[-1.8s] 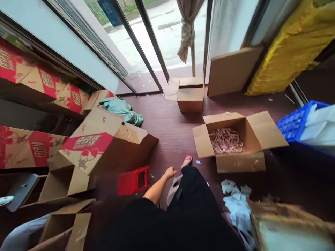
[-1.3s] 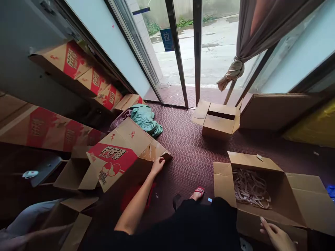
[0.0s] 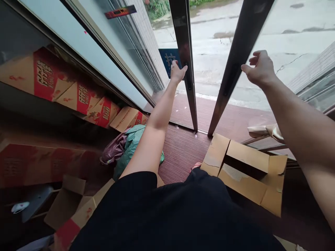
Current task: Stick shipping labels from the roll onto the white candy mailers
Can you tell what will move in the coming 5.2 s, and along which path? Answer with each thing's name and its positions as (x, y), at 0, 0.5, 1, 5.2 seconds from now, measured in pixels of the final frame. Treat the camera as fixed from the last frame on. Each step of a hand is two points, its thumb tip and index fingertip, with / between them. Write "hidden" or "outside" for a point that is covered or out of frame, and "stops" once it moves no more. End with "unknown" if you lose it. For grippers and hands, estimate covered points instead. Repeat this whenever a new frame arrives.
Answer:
sliding glass door with blue sign: (187, 73) (186, 81) (191, 83) hidden
sliding glass door with dark frame: (231, 75) (226, 83) (206, 82) hidden
right hand: (244, 64)/(257, 61) (237, 60)/(239, 57) (206, 62)/(205, 61) unknown

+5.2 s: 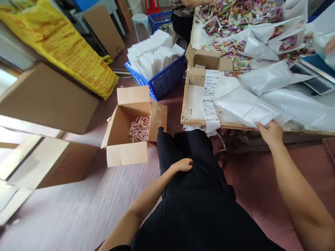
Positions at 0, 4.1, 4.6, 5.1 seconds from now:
white bubble mailer: (247, 107) (239, 111) (239, 115) (230, 110)
thin adhesive liner strip: hidden hidden (233, 144) (217, 143)

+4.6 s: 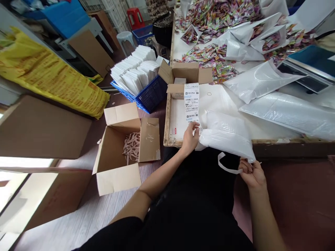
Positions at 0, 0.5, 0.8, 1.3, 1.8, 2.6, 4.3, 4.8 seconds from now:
white bubble mailer: (226, 134) (214, 131) (218, 130) (213, 131) (213, 131) (225, 127) (224, 126) hidden
long strip of shipping labels: (192, 105) (192, 105) (192, 105) (192, 105) (192, 105) (189, 114) (180, 113) (186, 112)
thin adhesive liner strip: (225, 167) (205, 170) (203, 182) (160, 142) hidden hidden hidden hidden
printed shipping label: hidden hidden hidden hidden hidden (189, 131) (220, 124) hidden
left hand: (201, 133)/(201, 128) (190, 129)/(190, 119) (224, 153)/(219, 129) (153, 148)/(154, 144) unknown
right hand: (247, 160)/(251, 160) (219, 155)/(223, 157) (212, 161)/(215, 164) (184, 155)/(186, 146) (189, 140)/(193, 132) (203, 123)/(209, 113) (223, 120)/(236, 116) unknown

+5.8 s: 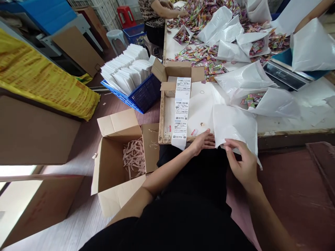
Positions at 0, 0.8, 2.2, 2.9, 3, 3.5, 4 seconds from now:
white bubble mailer: (236, 128) (245, 119) (213, 136) (215, 131) (222, 133) (214, 131) (214, 131)
long strip of shipping labels: (182, 110) (182, 110) (182, 110) (182, 110) (182, 110) (182, 110) (174, 112)
thin adhesive liner strip: hidden hidden (272, 193) (229, 172) (215, 174) (188, 151) hidden
left hand: (211, 129)/(215, 136) (277, 86)/(264, 103) (185, 144)/(191, 139) (193, 132)/(191, 128) (202, 123)/(200, 120) (187, 154)/(191, 155) (150, 141)/(150, 140)
right hand: (230, 148)/(226, 139) (249, 121)/(248, 120) (251, 155)/(250, 143) (231, 145)/(232, 151) (232, 147)/(228, 155) (196, 139)/(196, 152) (175, 139)/(178, 133)

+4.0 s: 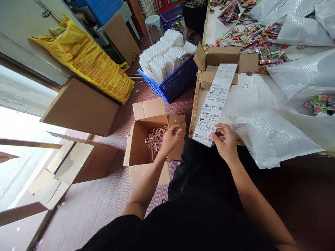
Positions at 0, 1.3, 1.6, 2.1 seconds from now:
long strip of shipping labels: (216, 103) (210, 106) (211, 109) (218, 108)
left hand: (182, 131)/(180, 129) (210, 124)/(212, 125) (211, 125)/(211, 125) (214, 127)/(211, 124)
right hand: (211, 134)/(214, 128) (250, 134)/(247, 124) (250, 133)/(255, 118) unknown

